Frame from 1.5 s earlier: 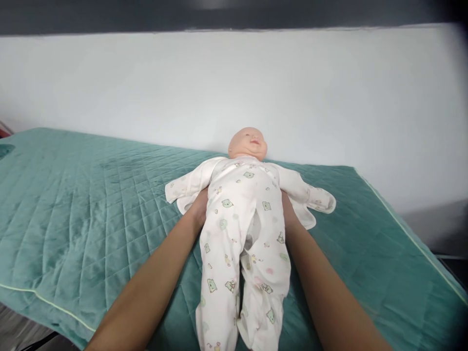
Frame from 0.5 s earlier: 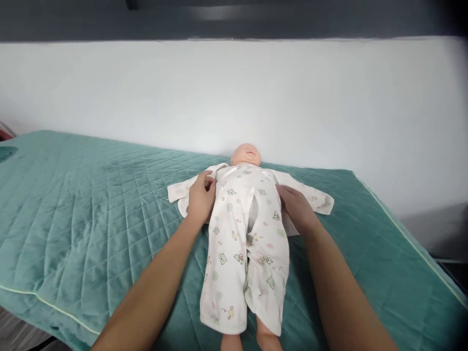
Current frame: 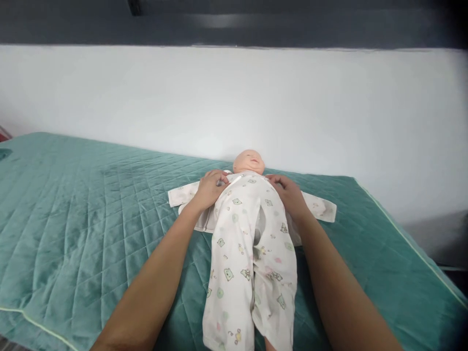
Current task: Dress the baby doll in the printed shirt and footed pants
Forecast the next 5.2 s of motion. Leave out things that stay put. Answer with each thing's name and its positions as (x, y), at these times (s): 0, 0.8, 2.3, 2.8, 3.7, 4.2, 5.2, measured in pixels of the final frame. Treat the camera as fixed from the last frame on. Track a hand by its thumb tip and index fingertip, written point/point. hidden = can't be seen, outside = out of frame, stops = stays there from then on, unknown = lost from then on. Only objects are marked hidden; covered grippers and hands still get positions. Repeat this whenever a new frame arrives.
white printed baby pants: (252, 252) (253, 249) (255, 272) (252, 264) (255, 279) (252, 263) (248, 258)
left hand: (228, 184)/(227, 185) (227, 175)/(227, 178) outside outside/(205, 342) outside outside (205, 242)/(208, 225)
right hand: (268, 180)/(270, 186) (267, 176)/(266, 179) outside/(279, 348) outside outside outside/(295, 328) (298, 269)/(290, 253)

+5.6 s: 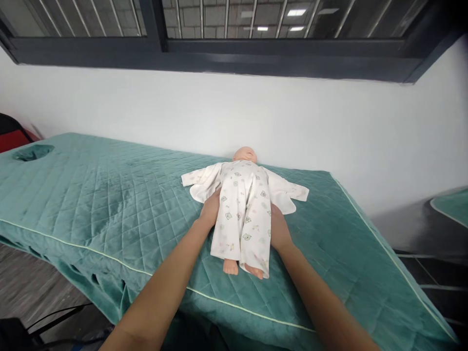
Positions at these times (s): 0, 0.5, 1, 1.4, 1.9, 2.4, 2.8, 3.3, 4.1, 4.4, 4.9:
white printed baby shirt: (244, 171) (244, 171) (244, 171) (243, 173) (241, 174) (241, 175) (240, 184) (235, 184) (243, 195) stops
white printed baby pants: (243, 215) (238, 212) (238, 214) (236, 222) stops
left hand: (229, 198)/(229, 186) (223, 198)/(228, 193) (221, 195)/(225, 193) (213, 217)/(214, 216) (204, 208)/(206, 209) (196, 195)/(193, 197) (191, 191)/(189, 196) (241, 212)/(240, 216) (244, 158)/(244, 161) (245, 161)/(244, 163) (245, 163)/(244, 162)
right hand: (257, 214)/(253, 202) (252, 209)/(248, 196) (253, 224)/(250, 216) (254, 226)/(250, 222) (272, 211)/(269, 215) (287, 205)/(289, 211) (244, 210)/(254, 217) (254, 177)/(256, 185) (250, 162)/(249, 167) (250, 163)/(246, 164) (245, 168)/(244, 166)

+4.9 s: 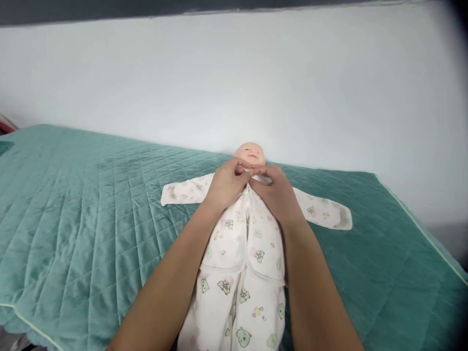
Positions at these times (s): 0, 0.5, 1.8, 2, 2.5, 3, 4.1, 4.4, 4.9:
left hand: (253, 172)/(251, 169) (244, 179)/(252, 173) (251, 196)/(248, 200) (251, 190)/(245, 195) (253, 189)/(250, 194) (256, 190)/(250, 190) (252, 199)/(257, 197) (253, 194)/(259, 195) (251, 197)/(252, 197)
right hand: (252, 179)/(250, 175) (257, 179)/(255, 178) (259, 194)/(259, 195) (261, 192)/(258, 191) (263, 193)/(255, 190) (254, 199)/(256, 195) (258, 194)/(262, 201) (261, 193)/(262, 204) (263, 191)/(259, 199)

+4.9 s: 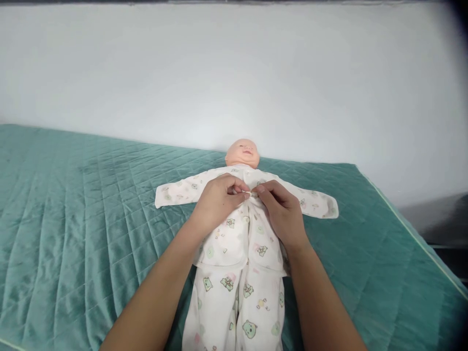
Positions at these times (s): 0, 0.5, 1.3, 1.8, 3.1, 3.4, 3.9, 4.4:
left hand: (248, 194)/(249, 193) (246, 193)/(246, 196) (246, 191)/(244, 194) (244, 226)/(245, 224) (258, 224)/(246, 221) (256, 223)/(248, 224) (242, 226)/(249, 226) (245, 227)/(246, 219)
right hand: (259, 187)/(255, 195) (257, 189)/(255, 197) (253, 195)/(259, 204) (256, 224)/(264, 231) (258, 209)/(256, 225) (260, 208)/(257, 219) (256, 212)/(257, 219) (251, 220)/(255, 220)

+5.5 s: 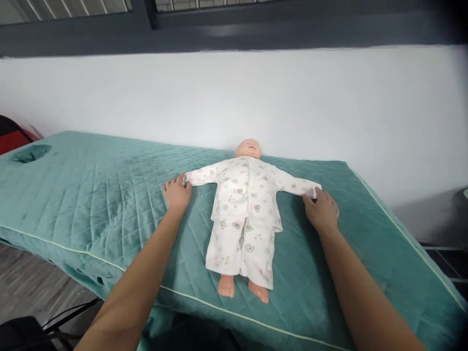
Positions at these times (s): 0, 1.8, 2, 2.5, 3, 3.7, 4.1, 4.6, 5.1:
left hand: (187, 182)/(183, 173) (181, 171)/(184, 169) (179, 171)/(182, 169) (177, 173)/(177, 168) (177, 194)/(175, 187) (212, 267)/(216, 252) (203, 277)/(209, 267) (240, 276)/(247, 267) (236, 291)/(245, 287)

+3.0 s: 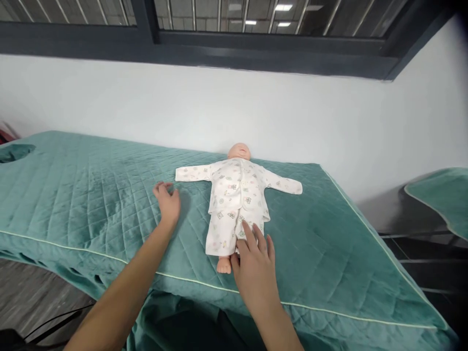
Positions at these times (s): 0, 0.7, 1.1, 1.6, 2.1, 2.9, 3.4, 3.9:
white printed baby shirt: (238, 187) (238, 187) (238, 187) (238, 187) (238, 187) (239, 184) (240, 177) (243, 177)
left hand: (177, 192)/(174, 184) (212, 252)/(215, 240) (205, 261)/(210, 252) (237, 257)/(243, 249) (234, 269)/(242, 264) (219, 185)/(219, 185) (227, 180)/(225, 174) (224, 177)/(223, 174)
right hand: (237, 249)/(232, 249) (239, 256)/(233, 258) (239, 263)/(233, 262) (252, 261)/(256, 248) (254, 269)/(257, 270) (263, 188)/(259, 191) (262, 187)/(259, 180) (268, 186)/(265, 179)

